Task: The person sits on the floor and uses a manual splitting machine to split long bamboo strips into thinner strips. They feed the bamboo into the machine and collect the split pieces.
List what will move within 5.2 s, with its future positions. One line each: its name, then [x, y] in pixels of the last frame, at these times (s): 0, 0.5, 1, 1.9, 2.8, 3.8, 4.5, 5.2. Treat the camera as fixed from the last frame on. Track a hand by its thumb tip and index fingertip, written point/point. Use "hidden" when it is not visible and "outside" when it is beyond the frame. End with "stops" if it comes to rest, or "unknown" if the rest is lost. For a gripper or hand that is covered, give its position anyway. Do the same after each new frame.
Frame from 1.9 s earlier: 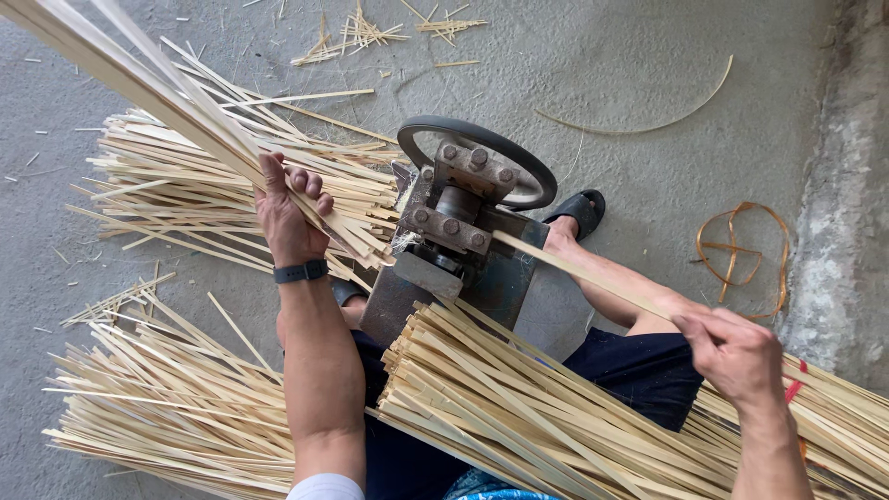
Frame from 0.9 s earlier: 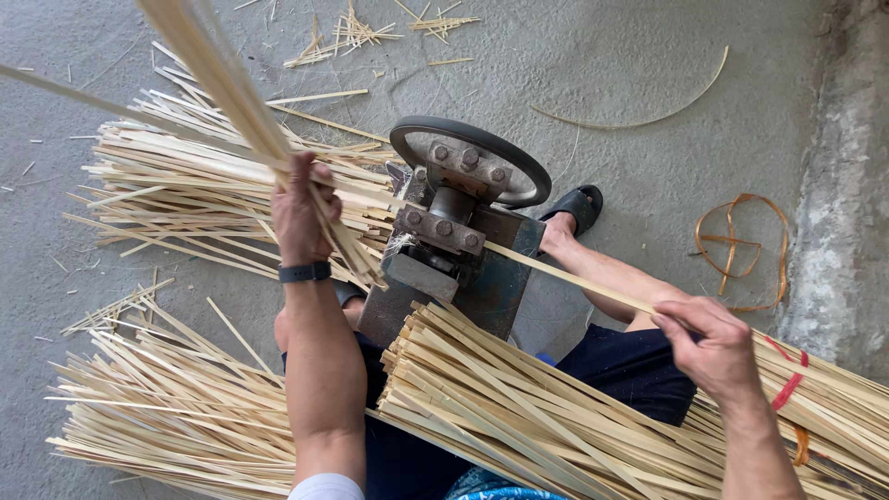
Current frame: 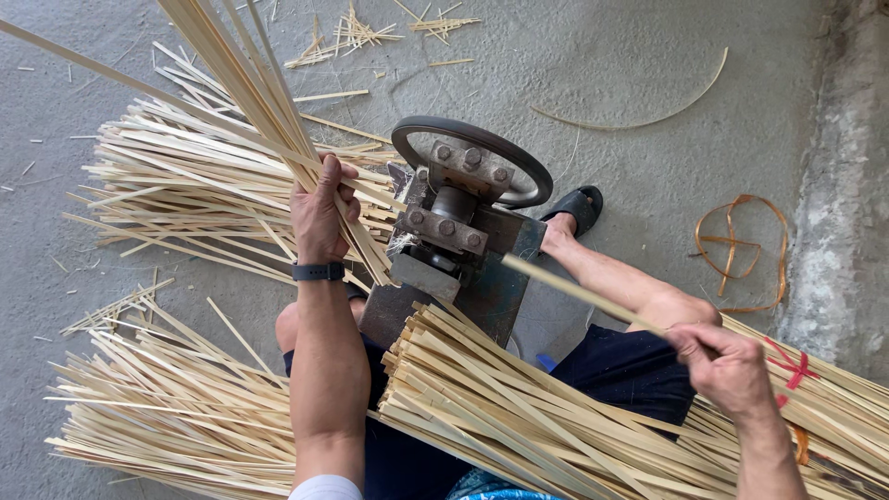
bunch of split bamboo strips: [275, 118] [194, 118] [273, 118] [220, 120] [210, 118] [214, 122] [281, 122] [189, 126]
bamboo strip: [639, 319] [578, 280] [252, 139] hidden hidden hidden hidden hidden
left hand: [327, 161]/[330, 157] [281, 169]/[285, 161] [329, 162]/[328, 155] [307, 173]/[294, 163] [290, 165]/[291, 169] [289, 165]/[293, 168] [342, 166]/[336, 155] [281, 164]/[285, 167]
right hand: [667, 336]/[665, 329] [572, 315]/[575, 301] [605, 367]/[605, 356] [613, 334]/[617, 317] [623, 313]/[626, 292] [644, 304]/[641, 295] [581, 390]/[578, 384] [649, 311]/[646, 304]

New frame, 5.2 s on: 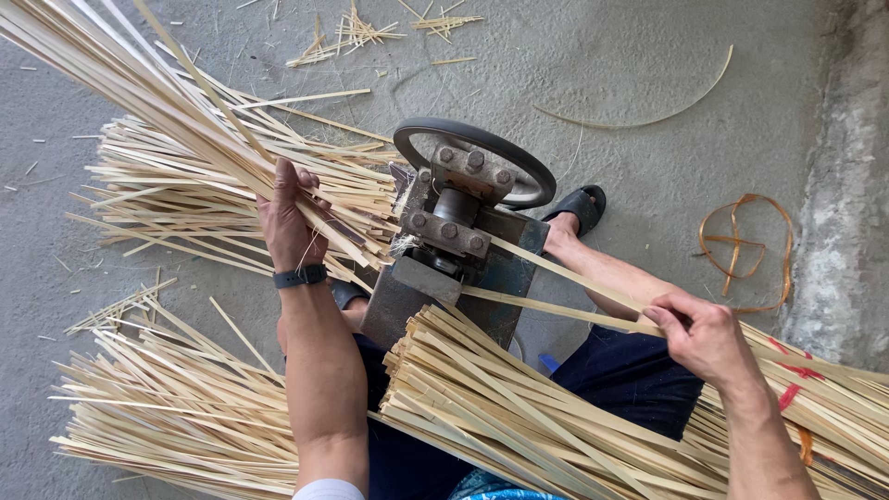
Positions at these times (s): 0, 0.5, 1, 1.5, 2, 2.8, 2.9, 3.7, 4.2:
bunch of split bamboo strips: [187, 125] [243, 126] [258, 120] [251, 127] [279, 120] [265, 122] [275, 119] [181, 128] [277, 122]
bamboo strip: hidden hidden [644, 303] [572, 277] [203, 116] hidden hidden hidden hidden
left hand: [280, 163]/[284, 166] [322, 168]/[306, 157] [307, 161]/[308, 152] [327, 170]/[303, 155] [333, 163]/[327, 154] [330, 168]/[313, 153] [335, 162]/[323, 152] [275, 163]/[283, 164] [335, 166]/[326, 158]
right hand: [651, 310]/[648, 303] [668, 320]/[687, 307] [652, 304]/[652, 294] [576, 350]/[577, 324] [623, 361]/[623, 358] [584, 356]/[588, 334] [604, 365]/[602, 357] [646, 303]/[651, 300] [592, 387]/[593, 383]

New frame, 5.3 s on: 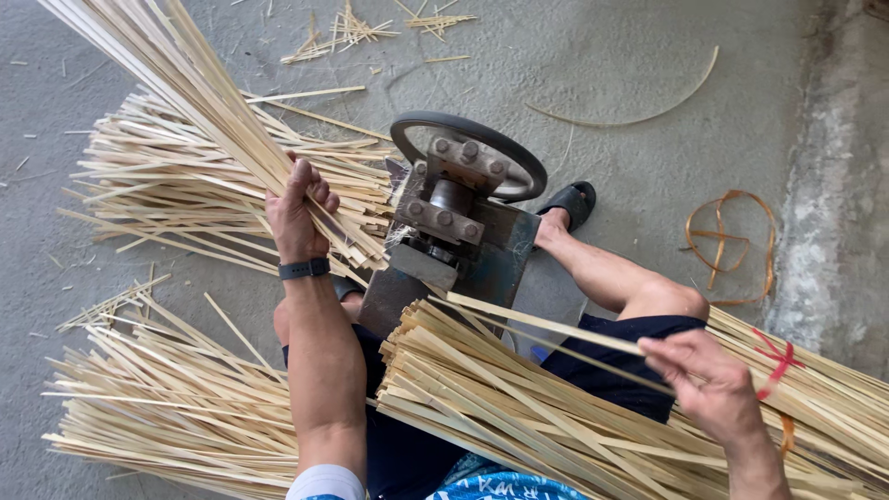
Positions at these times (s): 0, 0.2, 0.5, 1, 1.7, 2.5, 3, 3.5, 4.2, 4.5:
bunch of split bamboo strips: [229, 122] [250, 119] [268, 112] [280, 106] [233, 107] [229, 104] [237, 109] [280, 115] [245, 93] [143, 89]
bamboo strip: [625, 346] [648, 300] [637, 286] [279, 138] hidden hidden hidden hidden hidden hidden
left hand: [302, 165]/[296, 155] [322, 175]/[308, 159] [346, 182]/[324, 164] [342, 167]/[330, 156] [322, 170]/[308, 163] [297, 157]/[291, 152] [309, 170]/[296, 159] [346, 178]/[327, 164] [305, 152]/[310, 153] [240, 139]/[250, 146]
right hand: [649, 363]/[643, 342] [671, 318]/[667, 301] [593, 293]/[591, 278] [640, 336]/[637, 327] [563, 356]/[558, 340] [572, 384]/[572, 376] [624, 325]/[620, 313] [597, 303]/[597, 284] [640, 313]/[644, 303] [605, 306]/[607, 289]

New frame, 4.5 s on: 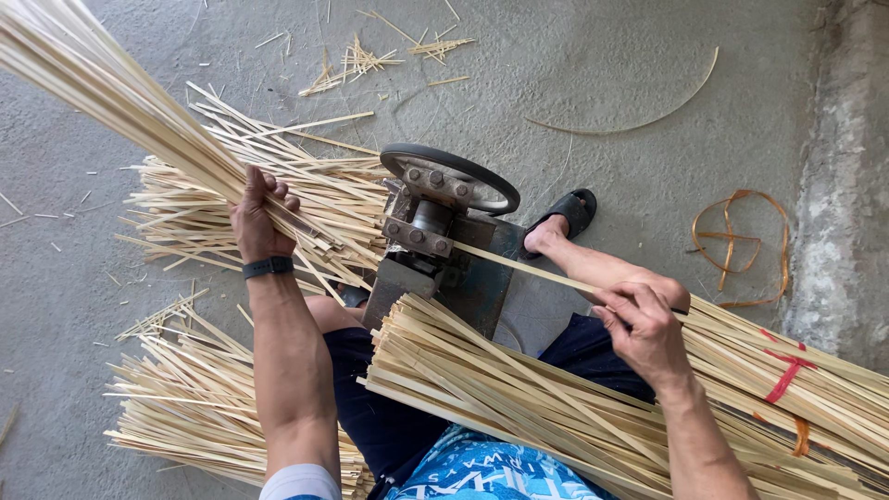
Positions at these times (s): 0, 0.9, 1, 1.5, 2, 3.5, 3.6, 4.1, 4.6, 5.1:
bunch of split bamboo strips: [167, 132] [217, 134] [197, 135] [264, 140] [226, 137] [206, 186] [118, 232] [161, 444] hidden hidden
large bundle of bamboo strips: [556, 414] [556, 414] [556, 414] [556, 414] [556, 414] [556, 414] [556, 414] [482, 378] [505, 390] [566, 397]
bamboo strip: hidden [624, 306] [595, 296] [373, 218] [140, 124] hidden hidden hidden hidden hidden
left hand: [248, 168]/[259, 173] [278, 173]/[285, 179] [278, 179]/[281, 180] [334, 189]/[331, 183] [283, 180]/[289, 180] [244, 203]/[249, 205] [191, 245]/[195, 251] [246, 424]/[182, 459] [425, 396]/[438, 386] [453, 377]/[467, 342]
right hand: [596, 311]/[597, 294] [629, 311]/[630, 301] [600, 304]/[601, 292] [562, 440]/[563, 417] [631, 348]/[624, 335] [532, 372]/[532, 359] [529, 369]/[529, 356] [517, 356]/[521, 342] [525, 396]/[498, 358] [522, 418]/[506, 347]

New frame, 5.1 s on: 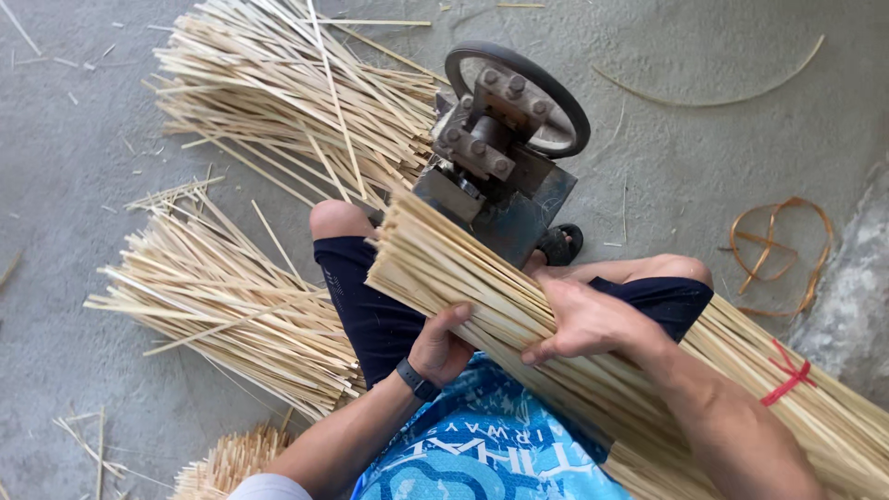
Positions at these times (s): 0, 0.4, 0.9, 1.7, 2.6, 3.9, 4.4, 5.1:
large bundle of bamboo strips: [576, 347] [624, 341] [620, 357] [620, 374] stops
small bunch of split bamboo strips: hidden hidden hidden hidden [369, 100] [358, 55] [352, 54] [395, 73]
bamboo strip: hidden hidden hidden hidden hidden hidden [669, 292] [608, 247]
left hand: [465, 310]/[482, 284] [454, 284]/[467, 286] [449, 294]/[465, 301] [360, 206]/[365, 206] [405, 105]/[411, 103] [388, 83]/[405, 90] [378, 96]/[390, 106] [425, 104]/[424, 112]
right hand: [527, 360]/[522, 294] [525, 313]/[545, 245] [585, 308]/[586, 301] [645, 309]/[647, 298] [636, 310]/[636, 302] [626, 321]/[629, 314] [694, 311]/[698, 302] [639, 293]/[640, 284]

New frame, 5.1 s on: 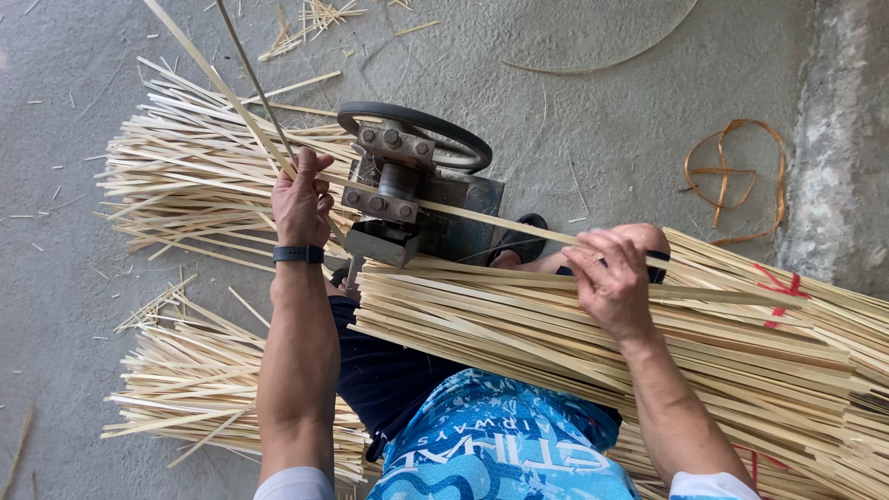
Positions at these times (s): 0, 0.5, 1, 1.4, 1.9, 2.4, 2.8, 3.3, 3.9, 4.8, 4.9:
small bunch of split bamboo strips: [264, 136] [253, 131] [191, 140] [260, 128] [215, 129] [248, 135] [244, 133] [197, 143] [220, 138] [225, 134] [193, 136]
bamboo strip: [528, 229] [246, 149] hidden hidden hidden hidden hidden hidden hidden hidden hidden
bamboo strip: hidden hidden hidden hidden [635, 269] [474, 207] [186, 135] hidden hidden hidden hidden
left hand: [305, 154]/[311, 159] [285, 147]/[302, 150] [225, 159]/[253, 154] [291, 149]/[307, 155] [234, 144]/[261, 143] [271, 149]/[287, 158] [270, 147]/[285, 151] [230, 162]/[250, 166] [240, 146]/[256, 150] [247, 143]/[262, 148] [209, 147]/[231, 146]
right hand: [572, 264]/[568, 256] [585, 294]/[583, 285] [589, 258]/[584, 252] [556, 300]/[554, 288] [664, 279]/[669, 277] [539, 305]/[549, 290] [588, 261]/[590, 254] [513, 277]/[516, 266] [602, 256]/[603, 246] stops

